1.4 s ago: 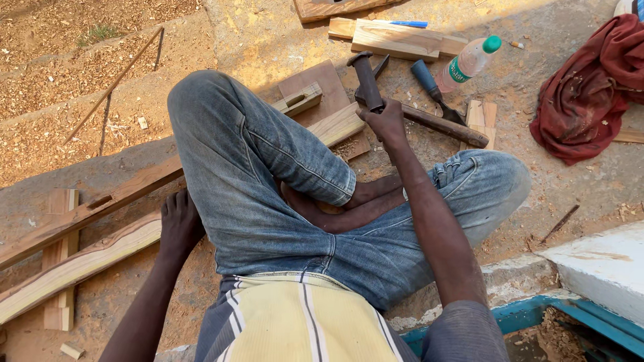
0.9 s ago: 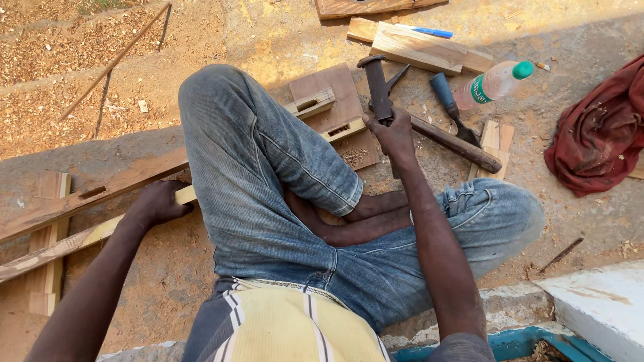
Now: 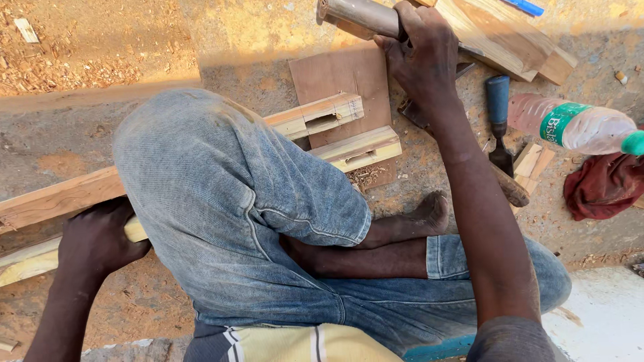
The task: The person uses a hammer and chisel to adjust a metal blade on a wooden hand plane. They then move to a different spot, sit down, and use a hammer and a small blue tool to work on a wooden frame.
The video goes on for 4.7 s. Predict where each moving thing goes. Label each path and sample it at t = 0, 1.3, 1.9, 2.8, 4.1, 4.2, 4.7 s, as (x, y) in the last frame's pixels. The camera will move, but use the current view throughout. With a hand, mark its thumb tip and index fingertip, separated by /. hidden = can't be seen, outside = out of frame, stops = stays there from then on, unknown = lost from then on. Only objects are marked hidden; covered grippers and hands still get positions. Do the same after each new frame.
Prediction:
large chisel with grey-brown handle: (387, 24) (408, 63) stops
blue-handled chisel: (498, 123) (487, 86) (548, 142) (399, 151) (404, 154) stops
wooden-handled adze hammer: (458, 149) (458, 149) (458, 149) (455, 139) (565, 312) (561, 310) (558, 312)
left hand: (155, 236)/(139, 205) (354, 124)/(347, 119) (391, 119)/(385, 104) (456, 161)/(417, 150) (458, 154)/(414, 145) (454, 155)/(409, 146) (448, 163)/(413, 152)
right hand: (377, 39)/(398, 13) (477, 98)/(491, 83) (509, 140)/(556, 107) (457, 161)/(470, 147) (519, 291)/(519, 303) (519, 288)/(521, 297) (524, 292)/(520, 303)

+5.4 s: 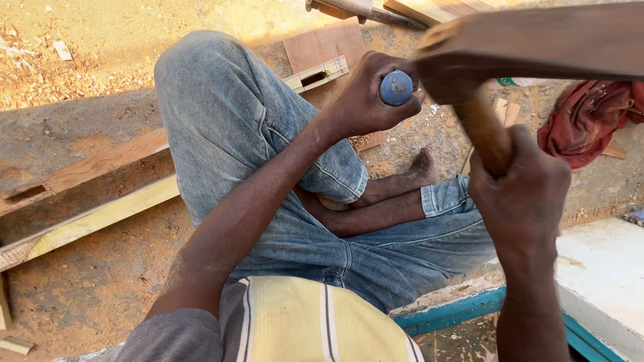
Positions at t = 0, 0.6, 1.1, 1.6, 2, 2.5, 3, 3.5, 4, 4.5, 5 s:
blue-handled chisel: (395, 88) (397, 107) (383, 104) (381, 88) (378, 99) (382, 101) (383, 97) (388, 95) (386, 103) (389, 105) (383, 105)
wooden-handled adze hammer: (483, 126) (464, 135) (441, 147) (512, 216) (525, 218) (521, 223) (521, 218) (523, 213) (457, 143) (465, 146) (444, 159)
left hand: (418, 106)/(402, 74) (418, 123)/(395, 118) (407, 120)/(399, 106) (421, 95)/(388, 100) (413, 99)/(386, 112) (415, 100)/(390, 110) (415, 98)/(391, 110) (422, 102)/(399, 108) (419, 107)/(406, 95) (415, 117)/(403, 108) (417, 120)/(416, 107)
right hand: (491, 152)/(505, 160) (463, 160)/(484, 162) (449, 167)/(464, 157) (476, 216)/(478, 230) (502, 224)/(489, 236) (498, 225)/(489, 235) (496, 222)/(487, 233) (491, 212)/(488, 223) (462, 162)/(481, 160) (468, 168)/(488, 164) (443, 172)/(460, 166)

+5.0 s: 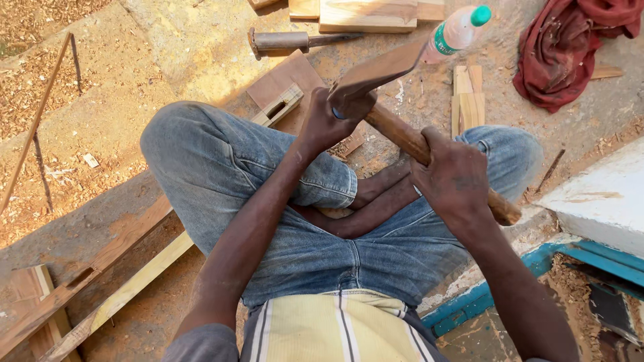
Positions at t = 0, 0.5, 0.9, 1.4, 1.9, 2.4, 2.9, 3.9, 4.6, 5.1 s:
blue-handled chisel: (337, 111) (330, 101) (357, 133) (376, 139) (363, 122) (370, 124) (372, 118) (372, 117) (369, 118) (359, 102)
wooden-handled adze hammer: (402, 136) (453, 156) (378, 114) (431, 105) (523, 165) (564, 134) (560, 126) (549, 103) (510, 119) (487, 191)
left hand: (370, 112)/(366, 101) (362, 98)/(341, 110) (395, 137)/(382, 125) (417, 146)/(405, 120) (405, 112)/(392, 99) (411, 126)/(393, 108) (417, 119)/(401, 102) (416, 115)/(399, 95) (401, 115)/(387, 102) (395, 102)/(374, 99)
right hand: (410, 148)/(422, 137) (437, 175)/(444, 189) (403, 126)/(394, 135) (421, 131)/(421, 140) (564, 140)/(565, 138) (494, 126)/(516, 137) (498, 121)/(511, 135) (487, 111)/(514, 125) (441, 127)/(462, 125) (462, 210)/(473, 212)

